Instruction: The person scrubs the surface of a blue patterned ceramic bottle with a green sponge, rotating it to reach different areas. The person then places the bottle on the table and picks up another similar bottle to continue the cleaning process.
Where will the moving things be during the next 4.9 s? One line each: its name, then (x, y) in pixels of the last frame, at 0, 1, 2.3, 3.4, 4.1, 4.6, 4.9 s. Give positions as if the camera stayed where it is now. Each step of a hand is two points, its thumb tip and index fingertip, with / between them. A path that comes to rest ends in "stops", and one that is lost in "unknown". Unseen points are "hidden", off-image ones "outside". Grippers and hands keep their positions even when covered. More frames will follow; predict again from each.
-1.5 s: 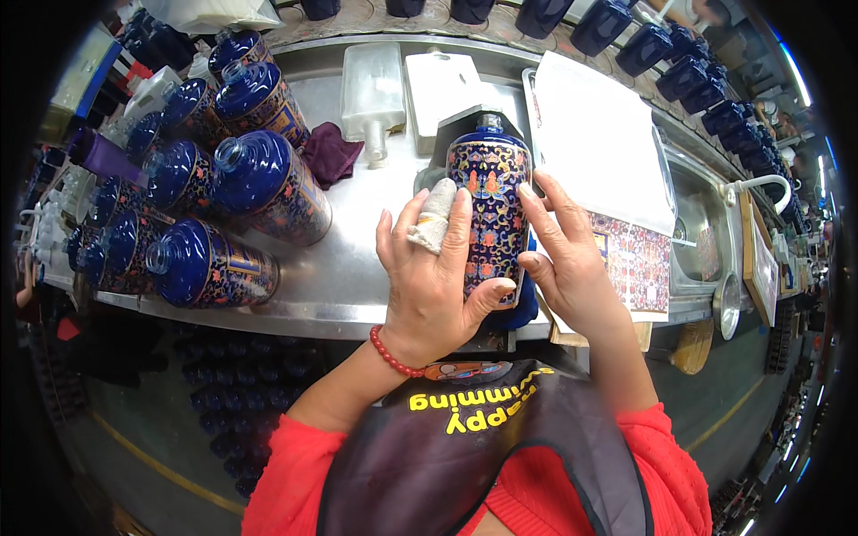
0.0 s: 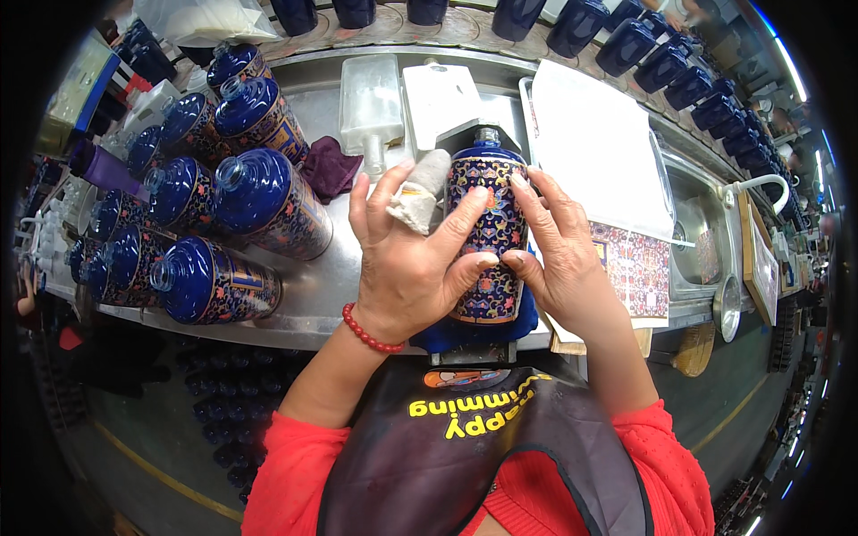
flat green scraper (sponge): hidden hidden hidden (513, 229) (515, 223) (519, 224) (548, 221)
left hand: (494, 258)/(479, 196) (472, 191)/(456, 176) (474, 189)/(455, 167) (479, 197)/(457, 161) (478, 199)/(457, 162) (477, 200)/(456, 163) (469, 201)/(453, 168)
right hand: (505, 256)/(513, 183) (504, 256)/(513, 183) (504, 257)/(512, 186) (527, 246)/(512, 216) (528, 252)/(506, 218) (532, 240)/(520, 208) (538, 209)/(537, 178)

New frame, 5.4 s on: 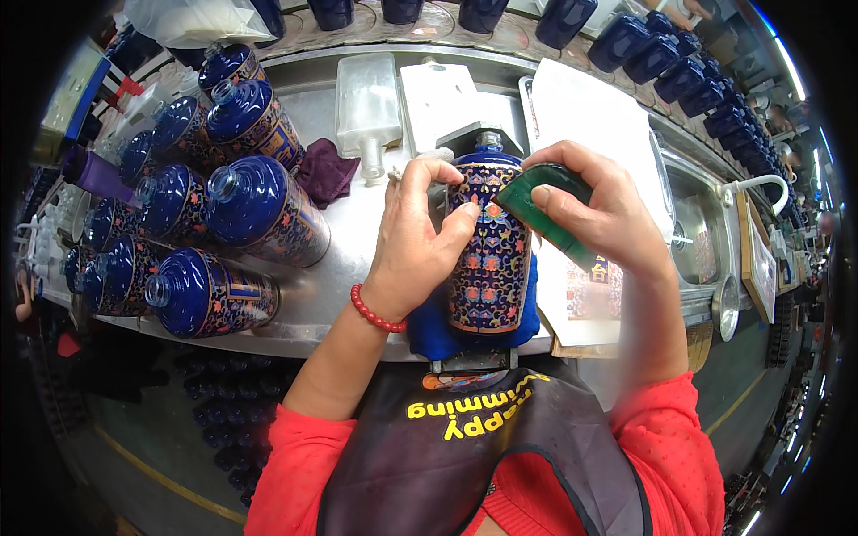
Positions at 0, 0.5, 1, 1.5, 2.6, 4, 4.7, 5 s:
blue patterned ceramic bottle: (489, 237) (489, 236) (489, 237) (490, 237) (510, 252) (490, 237) stops
flat green scraper (sponge): (550, 208) (551, 205) (536, 226) (536, 218) (563, 259) (567, 243) (556, 224) (555, 212)
left hand: (469, 211)/(453, 177) (468, 210)/(453, 178) (468, 211)/(452, 177) (468, 211)/(453, 182) (428, 173)/(409, 164) (450, 199)/(472, 183) (454, 210)/(491, 202) (444, 203)/(470, 198)
right hand: (539, 192)/(528, 170) (539, 190)/(526, 172) (545, 231)/(528, 209) (541, 249)/(522, 230) (560, 267)/(560, 240) (571, 229)/(566, 207) (555, 204)/(549, 184) (548, 193)/(538, 168)

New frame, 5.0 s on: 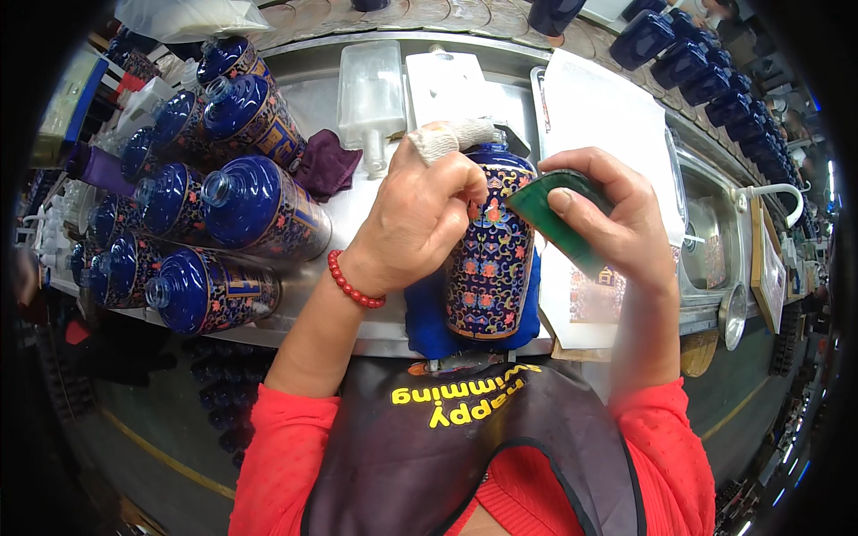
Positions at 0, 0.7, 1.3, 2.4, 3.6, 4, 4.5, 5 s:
flat green scraper (sponge): (559, 217) (552, 201) (555, 198) (553, 200) (557, 211) (541, 208) (569, 203) hidden
left hand: (445, 203)/(471, 199) (448, 208)/(463, 202) (454, 209)/(475, 201) (454, 201)/(472, 193) (472, 200)/(462, 187) (467, 213)/(460, 189) (477, 203)/(457, 173) (493, 203)/(456, 152)
right hand: (553, 197)/(544, 169) (536, 179)/(523, 163) (539, 175)/(527, 161) (538, 179)/(525, 165) (545, 189)/(532, 174) (531, 183)/(519, 168) (572, 194)/(562, 156) (512, 250)/(508, 192)

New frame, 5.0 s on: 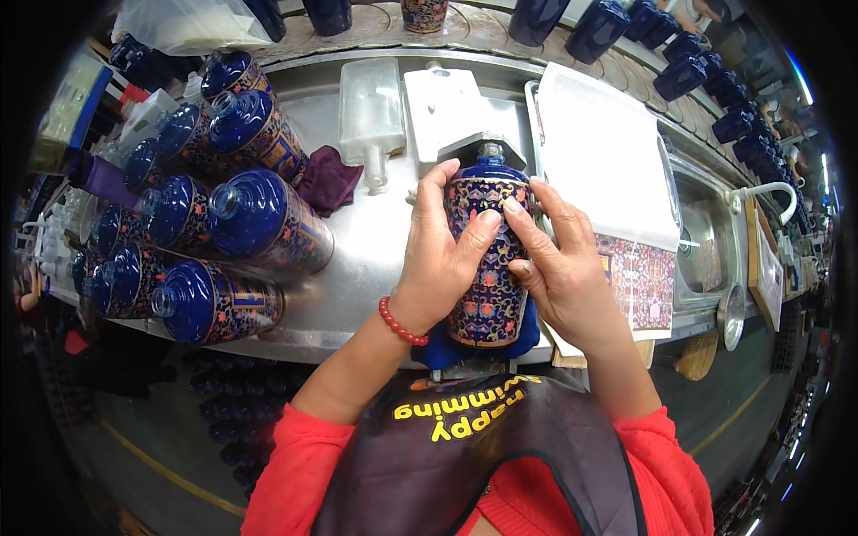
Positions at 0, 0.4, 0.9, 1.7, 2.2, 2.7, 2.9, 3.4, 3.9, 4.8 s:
left hand: (492, 216)/(454, 167) (491, 203)/(463, 163) (486, 189)/(468, 168) (482, 176)/(472, 163) (479, 198)/(485, 165) (482, 212)/(469, 169) (483, 224)/(467, 173) (497, 239)/(472, 173) (498, 246)/(474, 175) (529, 293)/(497, 181)
right hand: (511, 261)/(506, 204) (513, 260)/(511, 197) (510, 258)/(515, 194) (509, 255)/(518, 186) (506, 255)/(519, 187) (506, 257)/(518, 187) (506, 255)/(519, 187) (505, 256)/(512, 187) (502, 251)/(509, 184) (513, 254)/(533, 178)

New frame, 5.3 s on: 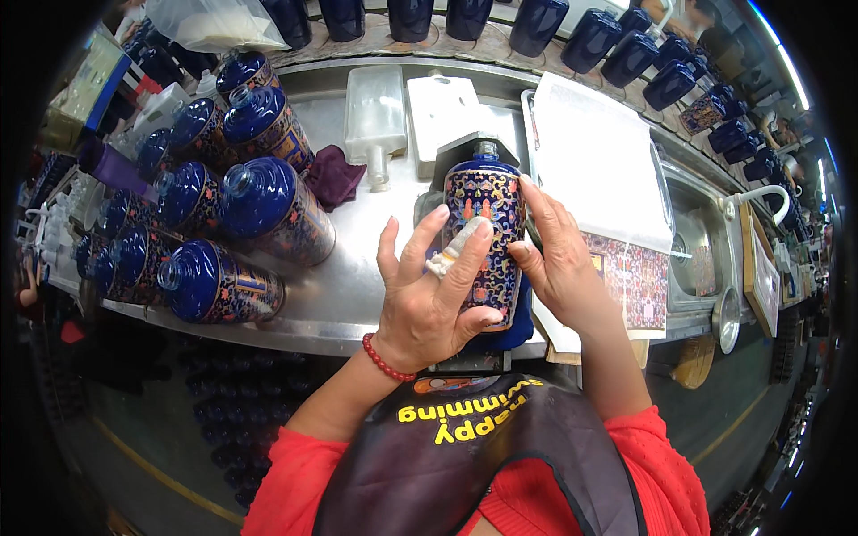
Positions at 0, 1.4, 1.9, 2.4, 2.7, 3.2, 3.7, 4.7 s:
left hand: (503, 318)/(478, 226) (487, 376)/(464, 296) (485, 373)/(463, 298) (484, 375)/(473, 311) (478, 373)/(469, 311) (479, 373)/(470, 315) (476, 368)/(465, 310) (479, 360)/(464, 307)
right hand: (508, 249)/(524, 179) (500, 340)/(490, 294) (502, 349)/(485, 311) (503, 350)/(487, 315) (502, 351)/(488, 315) (502, 351)/(488, 314) (502, 347)/(496, 304) (503, 348)/(486, 315)

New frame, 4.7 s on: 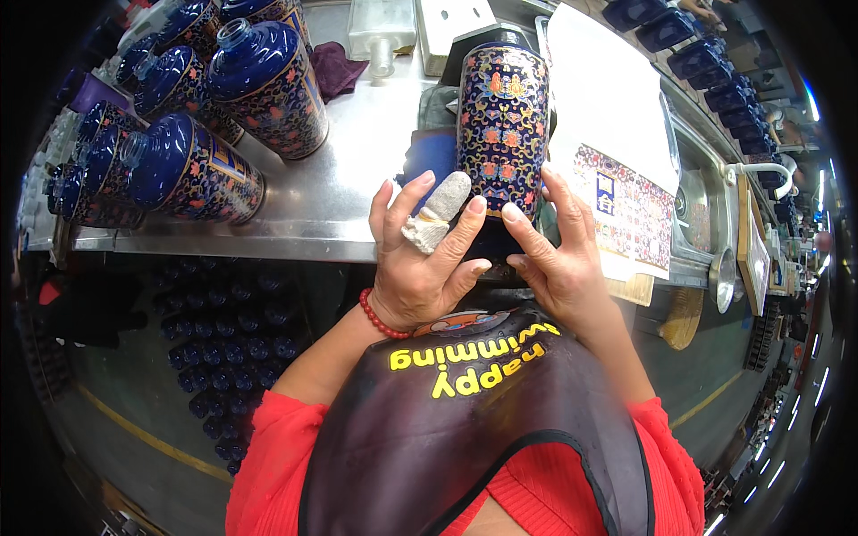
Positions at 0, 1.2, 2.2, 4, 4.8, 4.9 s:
flat green scraper (sponge): (547, 220) (558, 266) (529, 271) (520, 274) (512, 274) (512, 273)
left hand: (490, 265)/(475, 203) (471, 221)/(479, 151) (501, 221)/(480, 209) (495, 215)/(481, 208) (477, 202)/(468, 195) (470, 202)/(463, 194)
right hand: (513, 259)/(501, 211) (556, 258)/(570, 200) (531, 259)/(526, 233) (523, 261)/(518, 234) (513, 261)/(510, 228) (514, 260)/(511, 227)

